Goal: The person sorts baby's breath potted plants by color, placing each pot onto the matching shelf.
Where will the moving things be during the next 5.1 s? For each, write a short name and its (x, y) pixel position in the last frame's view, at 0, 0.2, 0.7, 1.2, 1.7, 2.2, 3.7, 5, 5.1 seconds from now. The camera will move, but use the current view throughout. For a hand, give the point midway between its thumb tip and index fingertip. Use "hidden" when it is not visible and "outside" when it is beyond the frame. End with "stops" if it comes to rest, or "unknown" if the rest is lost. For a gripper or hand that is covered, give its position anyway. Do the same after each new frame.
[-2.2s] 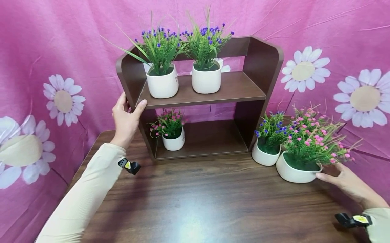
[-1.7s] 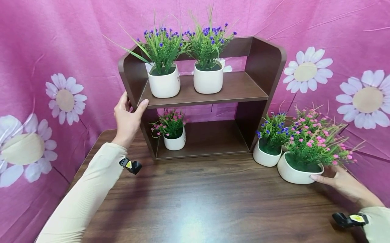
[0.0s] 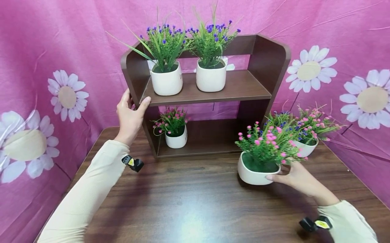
pink baby's breath in white pot: (262, 159) (246, 156) (222, 137) (216, 125) (212, 122) (210, 122) (207, 126) stops
right hand: (275, 165) (258, 162) (232, 141) (223, 128) (217, 126) (218, 129) (215, 133) (251, 149) (257, 150)

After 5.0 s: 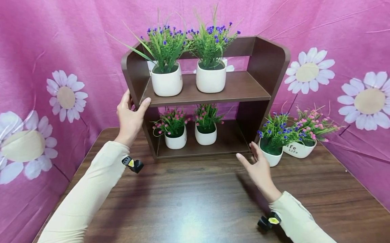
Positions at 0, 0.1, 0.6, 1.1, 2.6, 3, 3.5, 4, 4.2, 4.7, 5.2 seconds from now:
purple baby's breath in white pot: (272, 142) (272, 142) (272, 142) (272, 143) (280, 137) (285, 131) (291, 113) (275, 81) (267, 77) (260, 70) (256, 66)
right hand: (250, 149) (257, 151) (283, 153) (279, 151) (288, 145) (289, 140) (289, 122) (275, 93) (271, 86) (267, 79) (267, 79)

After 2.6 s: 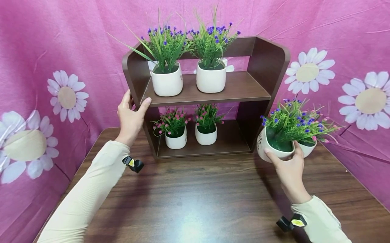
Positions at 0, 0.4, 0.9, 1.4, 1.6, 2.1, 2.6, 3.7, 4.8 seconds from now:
purple baby's breath in white pot: (280, 137) (285, 131) (291, 113) (275, 82) (267, 78) (260, 70) (256, 66) (254, 64) (251, 61)
right hand: (288, 145) (289, 140) (289, 122) (275, 92) (271, 86) (267, 79) (267, 79) (252, 92) (252, 94)

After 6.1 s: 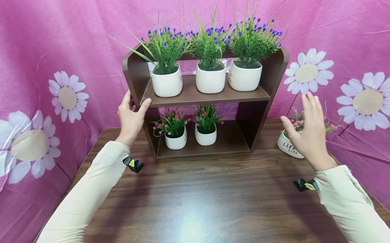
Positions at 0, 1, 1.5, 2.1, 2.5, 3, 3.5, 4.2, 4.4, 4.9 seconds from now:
pink baby's breath in white Life pot: (295, 136) (295, 136) (299, 136) (298, 136) (295, 137) (290, 139) (274, 145) (245, 141) (243, 138) (238, 134)
right hand: (298, 106) (327, 142) (307, 143) (305, 143) (304, 143) (298, 147) (286, 151) (257, 149) (254, 146) (246, 142)

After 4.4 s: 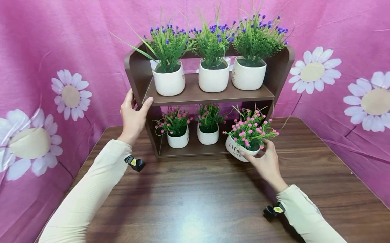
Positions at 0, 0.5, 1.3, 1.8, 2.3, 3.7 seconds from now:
pink baby's breath in white Life pot: (246, 139) (242, 135) (239, 133) (239, 133) (238, 133) hidden
right hand: (257, 146) (249, 143) (244, 141) (248, 143) (244, 151) unknown

